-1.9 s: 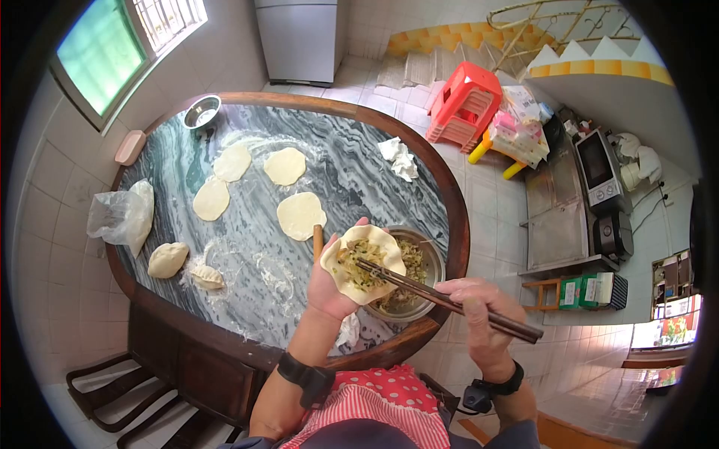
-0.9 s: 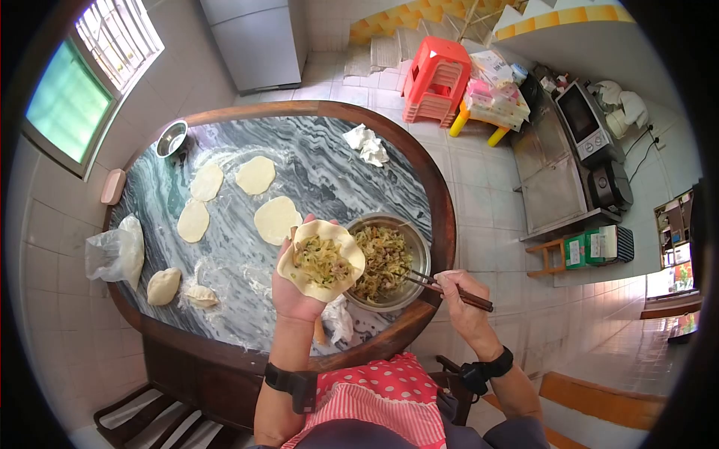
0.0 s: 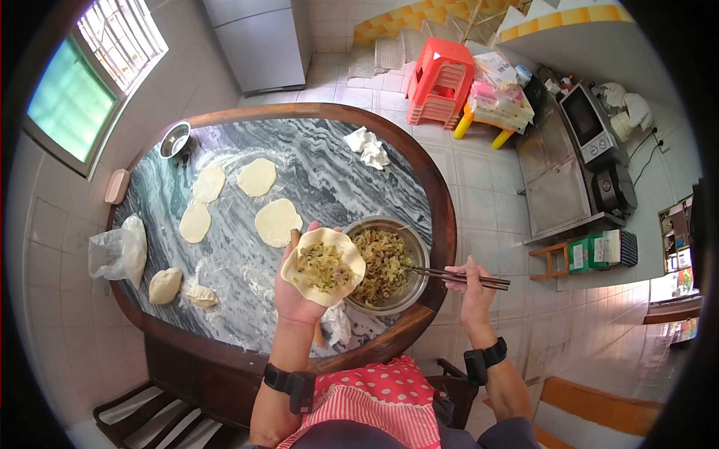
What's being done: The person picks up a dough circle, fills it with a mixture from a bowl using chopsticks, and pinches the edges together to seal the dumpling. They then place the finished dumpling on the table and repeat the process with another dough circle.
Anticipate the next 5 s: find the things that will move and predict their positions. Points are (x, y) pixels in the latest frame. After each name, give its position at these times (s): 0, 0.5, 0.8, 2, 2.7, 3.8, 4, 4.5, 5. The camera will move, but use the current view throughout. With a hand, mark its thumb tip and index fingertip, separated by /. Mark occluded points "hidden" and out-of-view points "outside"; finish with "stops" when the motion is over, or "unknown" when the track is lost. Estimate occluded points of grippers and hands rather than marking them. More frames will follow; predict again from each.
filled dough wrapper (dumpling): (324, 266) (335, 270) (354, 270) (313, 278) (282, 302) (241, 310) (238, 308) (242, 296) (242, 288)
pair of dark wooden chopsticks: (456, 276) (480, 272) (475, 283) (421, 314) (392, 306) stops
left hand: (292, 239)/(318, 224) (307, 246)/(333, 228) (326, 245)/(353, 227) (279, 254)/(305, 230) (259, 262)/(295, 252) (237, 276)/(266, 278) (238, 274)/(264, 279) (235, 262)/(266, 272) (226, 258)/(265, 266)
right hand: (472, 259)/(458, 268) (507, 257)/(490, 264) (520, 267)/(498, 273) (410, 309)/(416, 302) (370, 310)/(373, 295) (247, 324)/(244, 313) (239, 321)/(235, 309) (231, 321)/(230, 304) (235, 314)/(233, 303)

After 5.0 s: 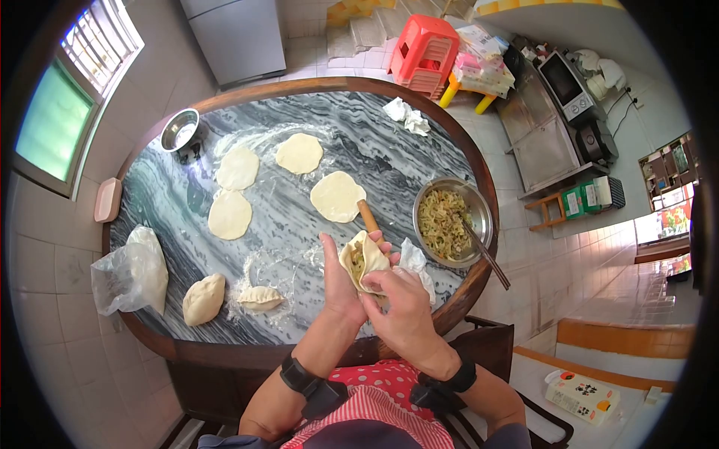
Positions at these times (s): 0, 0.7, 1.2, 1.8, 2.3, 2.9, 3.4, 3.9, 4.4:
left hand: (320, 238)/(377, 235) (326, 234)/(380, 232) (323, 238)/(372, 233) (322, 236)/(369, 234) (329, 228)/(377, 230) (312, 224)/(354, 217) (313, 225)/(356, 219) (305, 228)/(347, 217) (311, 226)/(352, 214)
right hand: (368, 295)/(371, 280) (380, 287)/(389, 256) (382, 281)/(386, 271) (371, 274)/(376, 254) (380, 259)/(377, 244) (412, 277)/(414, 260) (414, 275)/(410, 271) (401, 279)/(402, 271) (379, 302)/(400, 274)

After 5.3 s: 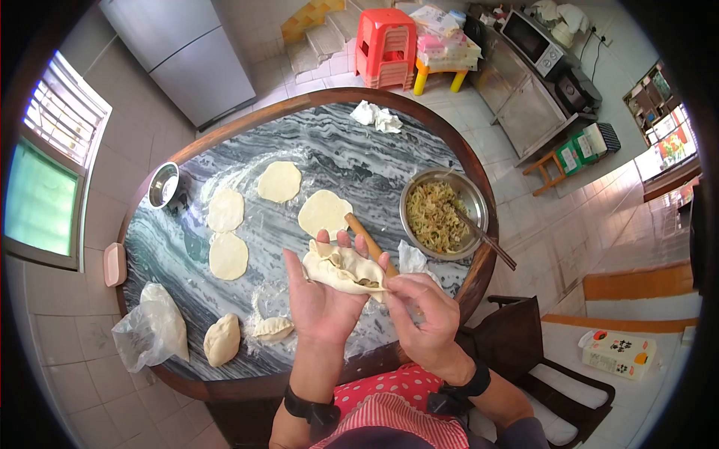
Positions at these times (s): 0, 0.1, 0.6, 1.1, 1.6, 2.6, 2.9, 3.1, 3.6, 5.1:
left hand: (288, 251)/(320, 233) (287, 252)/(321, 233) (284, 254)/(321, 236) (283, 252)/(323, 238) (288, 249)/(329, 238) (292, 243)/(334, 231) (296, 243)/(334, 230) (291, 246)/(336, 230) (278, 251)/(332, 228) (277, 260)/(342, 227)
right hand: (388, 298)/(392, 282) (380, 300)/(390, 275) (381, 298)/(389, 287) (388, 299)/(390, 284) (392, 298)/(387, 289) (391, 288)/(387, 278) (386, 294)/(385, 281) (379, 292)/(383, 277) (366, 289)/(368, 267) (342, 281)/(344, 256)

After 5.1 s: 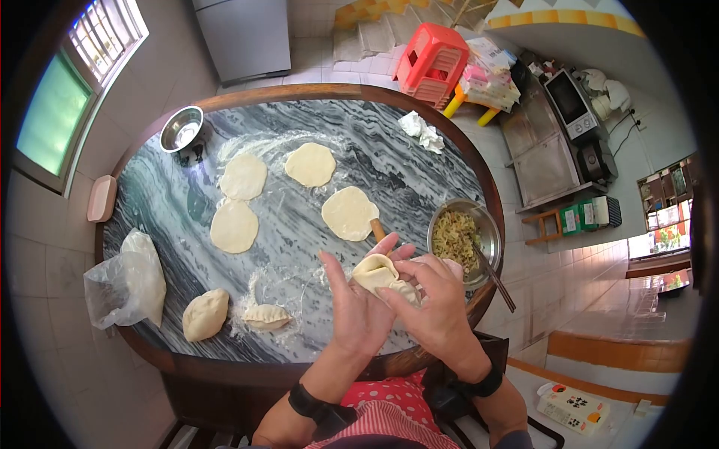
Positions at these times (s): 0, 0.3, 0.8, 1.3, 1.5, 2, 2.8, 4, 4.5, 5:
filled dough wrapper (dumpling): (384, 280) (379, 286) (375, 284) (378, 285) (376, 284) (370, 285) (357, 278) (354, 316) stops
left hand: (318, 254)/(394, 237) (320, 254)/(391, 238) (347, 257)/(389, 245) (353, 255)/(392, 242) (353, 254)/(392, 242) (355, 257)/(388, 246) (326, 255)/(353, 232) (339, 286)/(378, 278) (347, 287)/(384, 281) (338, 287)/(377, 282)
right hand: (387, 293)/(397, 269) (387, 293)/(392, 281) (393, 294)/(393, 280) (380, 285)/(382, 273) (378, 290)/(382, 276) (367, 278)/(368, 269) (381, 312)/(396, 280) (376, 338)/(369, 327) (354, 336)/(351, 320) (339, 340)/(335, 321)

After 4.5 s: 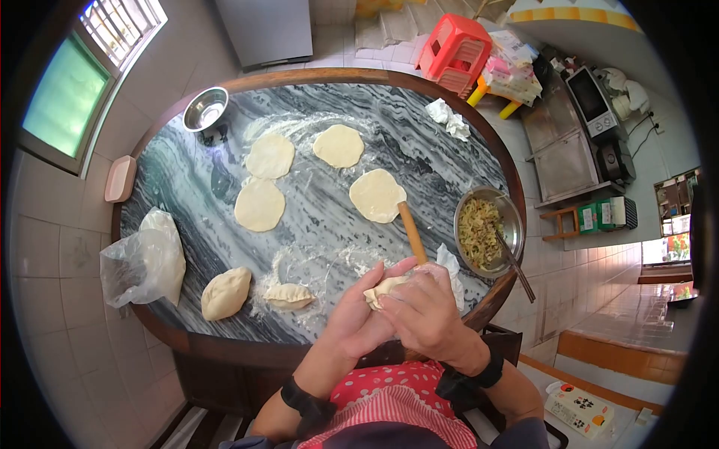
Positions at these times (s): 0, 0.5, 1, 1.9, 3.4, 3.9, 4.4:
filled dough wrapper (dumpling): (389, 293) (384, 292) (382, 296) (383, 327) (363, 335) (383, 339) (387, 320)
left hand: (379, 264)/(415, 260) (370, 264)/(409, 260) (355, 258)/(401, 256) (368, 292)/(408, 293) (339, 303)/(387, 306) (358, 305)/(402, 305) (364, 289)/(406, 282)
right hand: (385, 314)/(384, 297) (369, 318)/(368, 298) (419, 318)/(426, 293) (411, 332)/(394, 297) (409, 344)/(407, 326) (420, 348)/(422, 334) (407, 337)/(405, 322)

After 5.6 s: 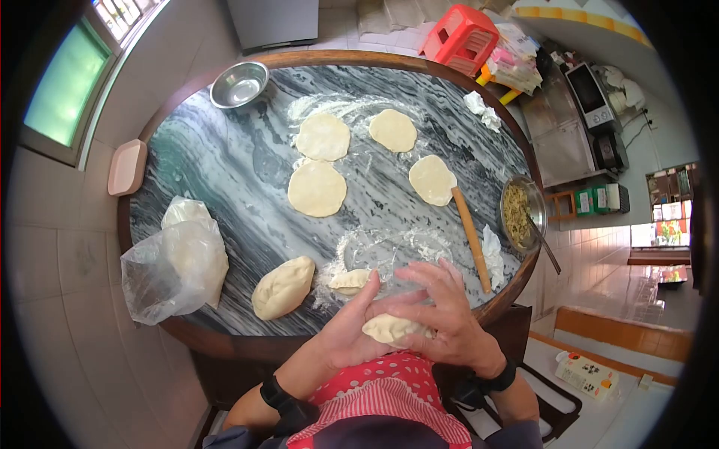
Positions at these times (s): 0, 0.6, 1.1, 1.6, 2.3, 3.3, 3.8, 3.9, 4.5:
filled dough wrapper (dumpling): (395, 330) (381, 319) (375, 300) (390, 304) (380, 310) (390, 315) (379, 304) (379, 306) (372, 307)
left hand: (371, 272)/(422, 298) (345, 264)/(405, 291) (337, 257)/(396, 271) (348, 256)/(407, 273) (349, 262)/(414, 282) (361, 264)/(421, 289) (335, 253)/(407, 270) (331, 254)/(402, 268) (323, 259)/(393, 271)
right hand: (399, 339)/(393, 304) (417, 303)/(390, 285) (413, 311)/(412, 287) (418, 320)/(429, 299) (394, 327)/(398, 314) (386, 329)/(387, 306) (424, 327)/(436, 314) (421, 326)/(434, 314) (417, 319)/(425, 309)

